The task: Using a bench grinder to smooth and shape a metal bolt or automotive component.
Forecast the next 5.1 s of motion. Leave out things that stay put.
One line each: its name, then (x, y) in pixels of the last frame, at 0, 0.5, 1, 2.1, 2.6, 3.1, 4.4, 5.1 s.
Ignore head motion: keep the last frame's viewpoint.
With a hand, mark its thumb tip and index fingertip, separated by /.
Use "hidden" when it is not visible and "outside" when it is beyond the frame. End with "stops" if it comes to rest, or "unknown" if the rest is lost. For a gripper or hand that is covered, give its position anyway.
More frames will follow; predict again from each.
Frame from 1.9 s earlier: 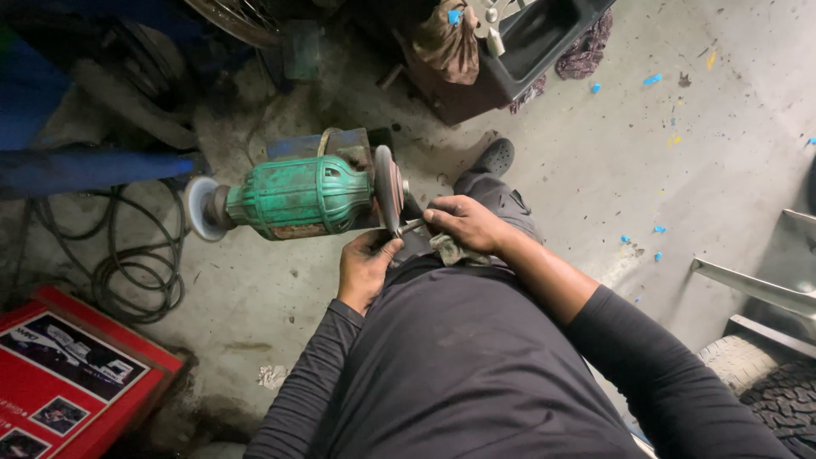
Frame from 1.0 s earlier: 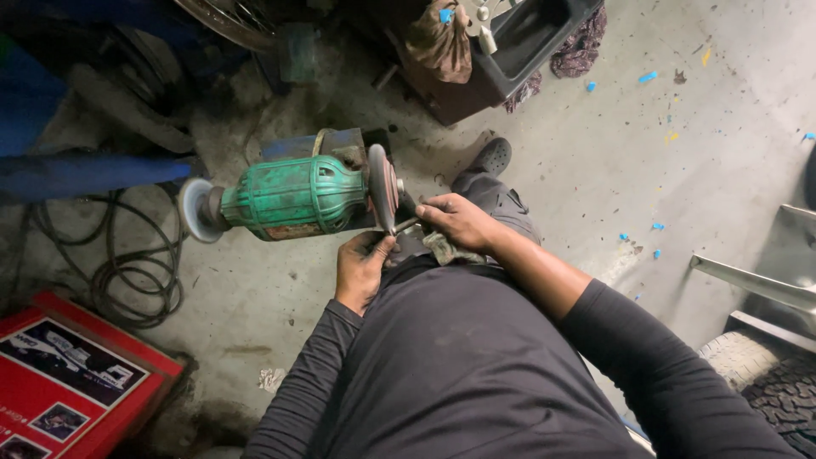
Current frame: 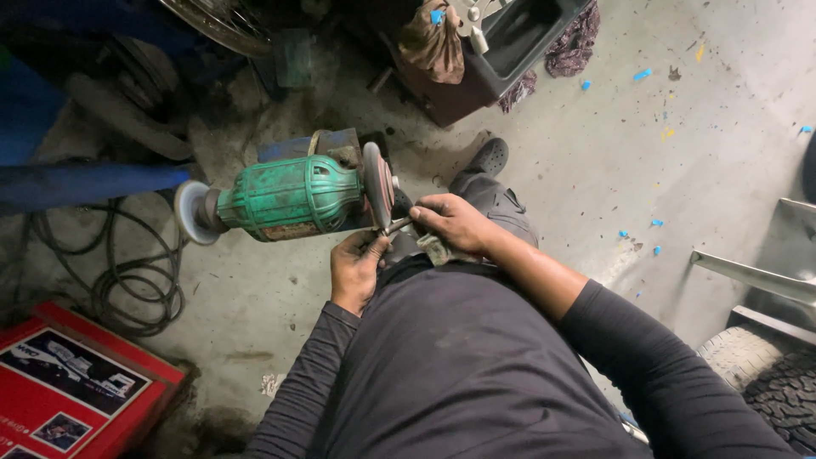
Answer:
right hand: (414, 213)/(417, 227) (421, 222)/(426, 233) (422, 228)/(421, 230) (427, 234)/(416, 223) (419, 227)/(416, 212) (417, 217)/(415, 208) stops

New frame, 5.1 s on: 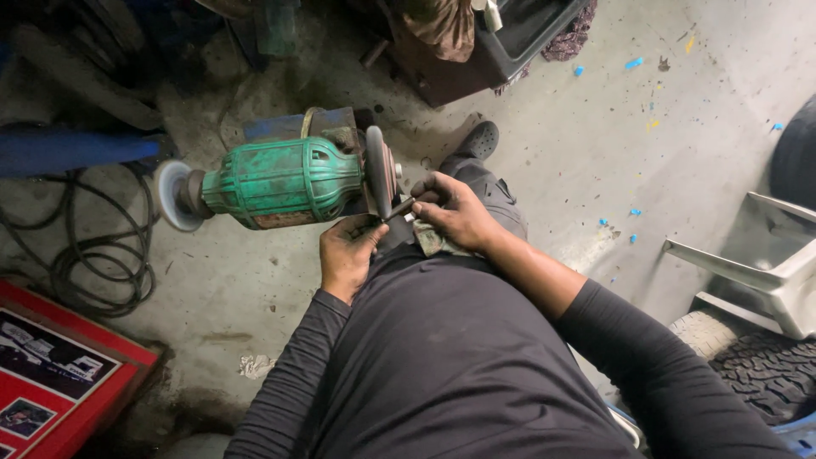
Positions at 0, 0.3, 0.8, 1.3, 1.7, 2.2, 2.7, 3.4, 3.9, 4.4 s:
metal bolt: (399, 209) (400, 209) (400, 208) (399, 207) (399, 207) (399, 210) (398, 209) (398, 210) (394, 215) (385, 217)

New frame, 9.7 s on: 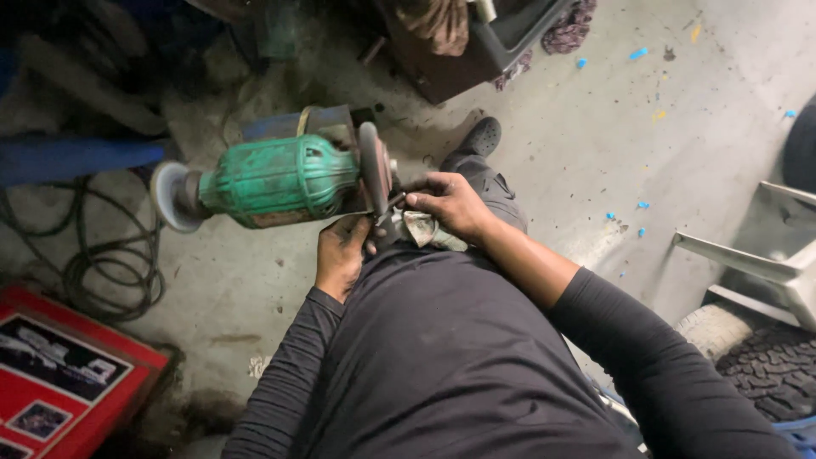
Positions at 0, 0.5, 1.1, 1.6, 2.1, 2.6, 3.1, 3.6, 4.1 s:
metal bolt: (393, 203) (391, 206) (380, 212) (390, 205) (390, 205) (388, 205) (384, 207) (382, 211) (378, 217)

